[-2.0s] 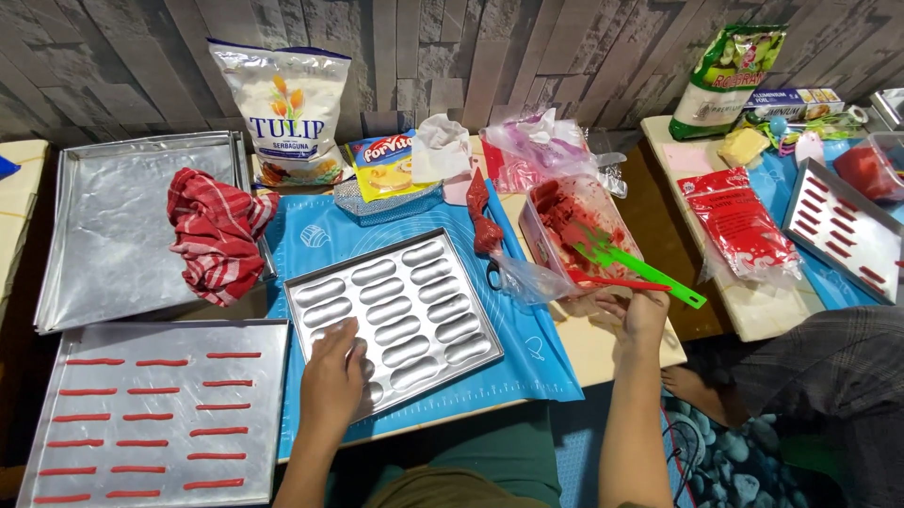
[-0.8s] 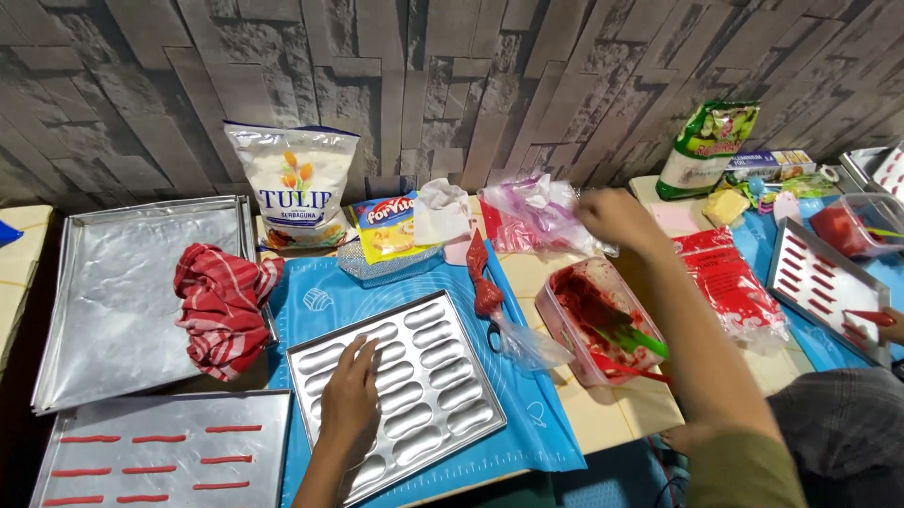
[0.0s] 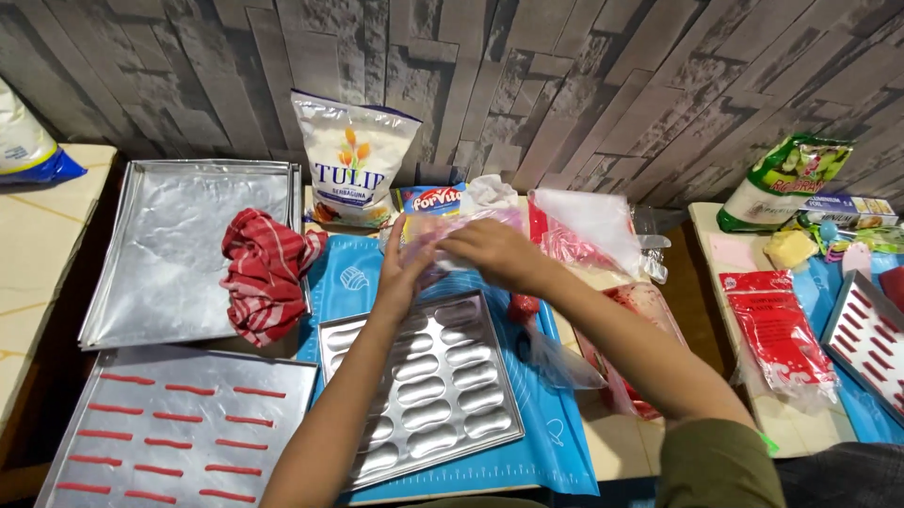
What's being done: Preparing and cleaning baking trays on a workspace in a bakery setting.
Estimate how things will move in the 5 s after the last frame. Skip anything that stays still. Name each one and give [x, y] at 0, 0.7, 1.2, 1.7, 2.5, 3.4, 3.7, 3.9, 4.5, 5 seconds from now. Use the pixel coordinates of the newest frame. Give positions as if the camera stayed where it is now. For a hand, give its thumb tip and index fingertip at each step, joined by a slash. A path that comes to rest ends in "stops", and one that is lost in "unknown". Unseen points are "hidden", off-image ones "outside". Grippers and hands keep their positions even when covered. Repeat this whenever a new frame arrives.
purple printed plastic wrapper: [441, 243] [379, 285] [404, 285] [395, 262] [388, 283] [414, 300] [427, 326] [427, 330] [379, 378] [395, 397]
white wipe sheet: [490, 195] [458, 182] [445, 257] [434, 272] [434, 272] [434, 272] [434, 272] [434, 272] [440, 256] [383, 292]
small crumpled white tissue: hidden [387, 278] [384, 285] [354, 288] [364, 290] hidden hidden hidden hidden hidden
left hand: [431, 249]/[399, 217] [358, 298]/[329, 259] [391, 292]/[367, 260] [364, 289]/[357, 281] [359, 303]/[362, 282] [394, 322]/[404, 302] [417, 368]/[423, 331] [423, 377]/[408, 356] [375, 432]/[367, 404] [387, 401]/[387, 374]
right hand: [461, 252]/[440, 247] [477, 177]/[481, 153] [461, 246]/[452, 248] [399, 271]/[416, 227] [410, 288]/[392, 263] [419, 282]/[424, 286] [431, 289]/[436, 293] [424, 303]/[426, 310] [440, 269]/[455, 230] [412, 283]/[410, 253]

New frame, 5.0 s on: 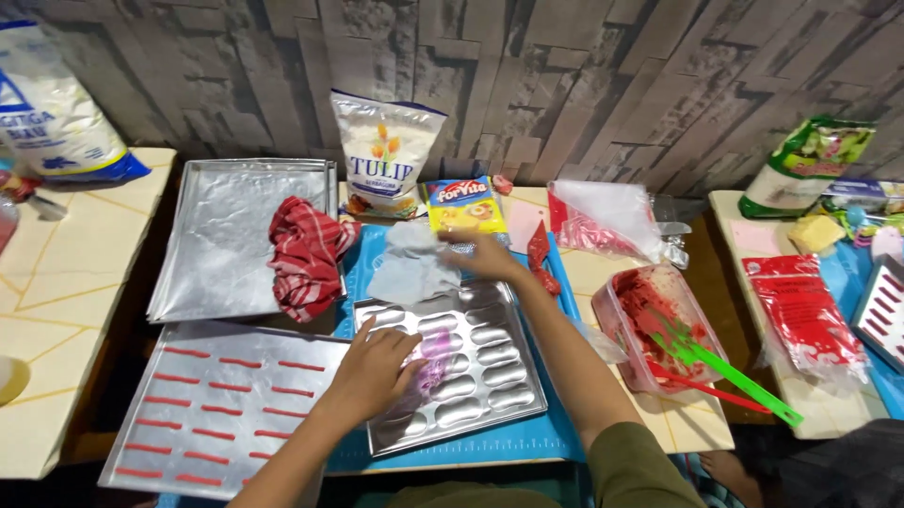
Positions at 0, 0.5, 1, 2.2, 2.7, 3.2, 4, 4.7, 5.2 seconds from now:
purple printed plastic wrapper: [427, 367] [411, 376] stops
yellow ForVita margarine packet: [465, 207] [465, 207] [465, 207] [491, 168] [508, 172] [472, 217] stops
silver bubble-wrap pouch: [421, 240] [421, 240] [421, 240] [483, 211] [490, 215] [508, 245] stops
flat baking tray with red dough strips: [226, 412] [226, 412] [226, 412] [226, 412] [226, 412] [226, 412] [199, 471] [260, 224] [289, 234]
red and white checked cloth: [309, 255] [309, 255] [309, 255] [309, 255] [309, 255] [309, 255] [358, 213] [518, 241] [308, 385]
small pink-red crumpled ball: [501, 183] [504, 182] [521, 181] hidden hidden hidden hidden hidden hidden
left hand: [421, 362]/[421, 340] [458, 257]/[468, 232] [445, 204]/[439, 196] [363, 210]/[368, 217] [397, 241]/[396, 227] outside outside [219, 261]/[182, 269] [179, 365]/[193, 337]
right hand: [441, 259]/[439, 233] [512, 188]/[507, 173] [526, 171]/[515, 171] [505, 151]/[513, 153] [525, 156]/[533, 160] [499, 200]/[527, 183] [385, 203]/[382, 188] [535, 245]/[548, 232] [309, 374]/[307, 348]

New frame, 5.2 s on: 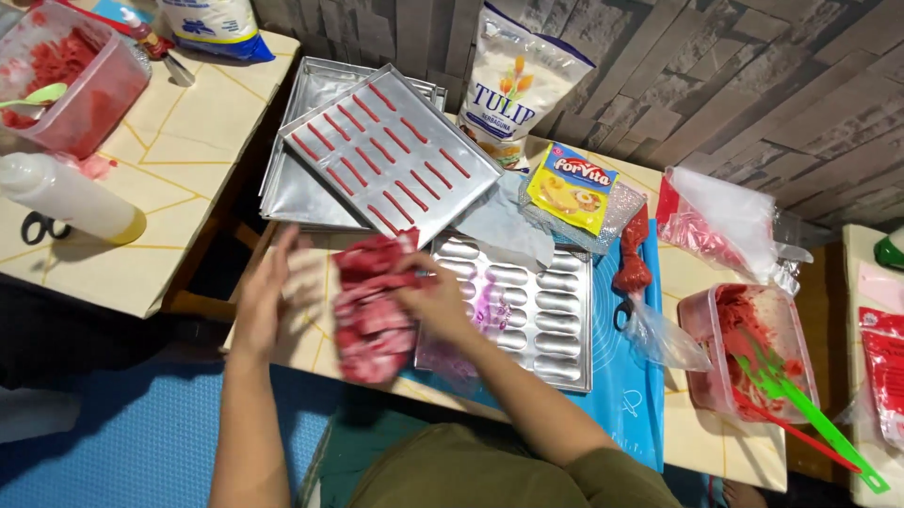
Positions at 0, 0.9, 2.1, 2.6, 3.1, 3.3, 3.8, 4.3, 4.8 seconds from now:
red and white checked cloth: [376, 305] [300, 295] [287, 297] stops
blue silicone baking mat: [534, 313] [534, 313] [533, 309] [538, 314] [538, 314] [544, 310] [559, 299] [554, 302] [536, 306]
left hand: [281, 253]/[291, 230] [348, 316]/[356, 286] [399, 319]/[389, 303] [590, 227]/[594, 215] [614, 197]/[630, 180] [605, 190]/[615, 188] [593, 160]/[601, 142] [521, 209]/[524, 208] [532, 216]/[534, 208]
right hand: [388, 296]/[391, 271] [583, 283]/[583, 268] [675, 405]/[682, 418] [767, 335]/[759, 319] [641, 236]/[643, 234] [656, 223]/[654, 223] [668, 211]/[664, 206] [655, 183]/[660, 188] [576, 178]/[590, 186]

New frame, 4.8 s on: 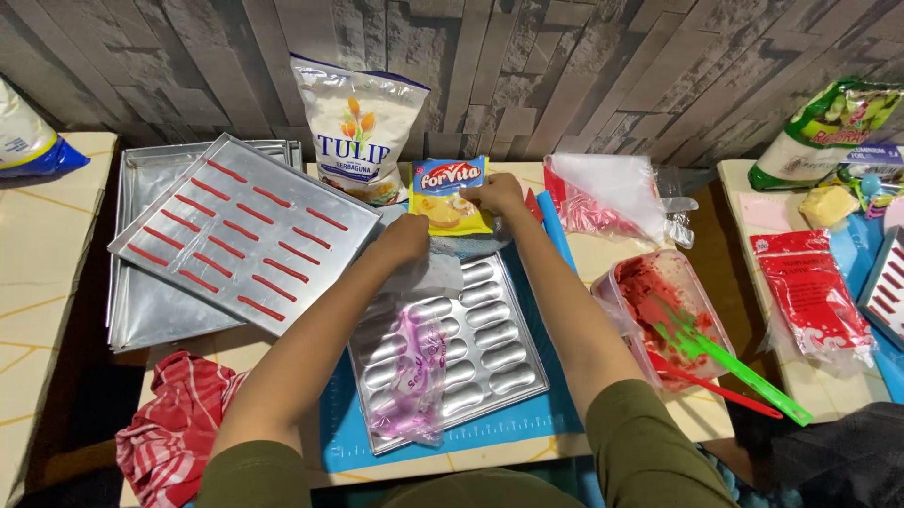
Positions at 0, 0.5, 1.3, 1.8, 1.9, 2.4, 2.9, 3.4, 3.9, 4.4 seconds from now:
purple printed plastic wrapper: [410, 381] [410, 381] [410, 381] [410, 381] [410, 381] [410, 381] [410, 381] [410, 381] [410, 381] [416, 362]
white wipe sheet: [431, 275] [431, 275] [431, 275] [431, 275] [431, 275] [402, 259] [561, 390] [596, 425] [596, 425] [546, 392]
yellow ForVita margarine packet: [451, 196] [439, 179] [481, 187] [448, 189] stops
left hand: [424, 246]/[425, 236] [425, 239]/[427, 231] [422, 240]/[424, 239] [398, 261]/[411, 245] [388, 271]/[398, 250] [296, 373]/[300, 352] [343, 421]/[323, 399] [333, 422]/[317, 401] [330, 427]/[314, 404] [428, 413]/[421, 377]
right hand: [457, 195]/[475, 198] [461, 167]/[468, 146] [494, 171]/[505, 174] [479, 170]/[490, 148] [464, 189]/[461, 176] [428, 255]/[426, 243] [591, 368]/[571, 363] [610, 395]/[632, 384] [629, 400]/[631, 400] [565, 366]/[555, 354]

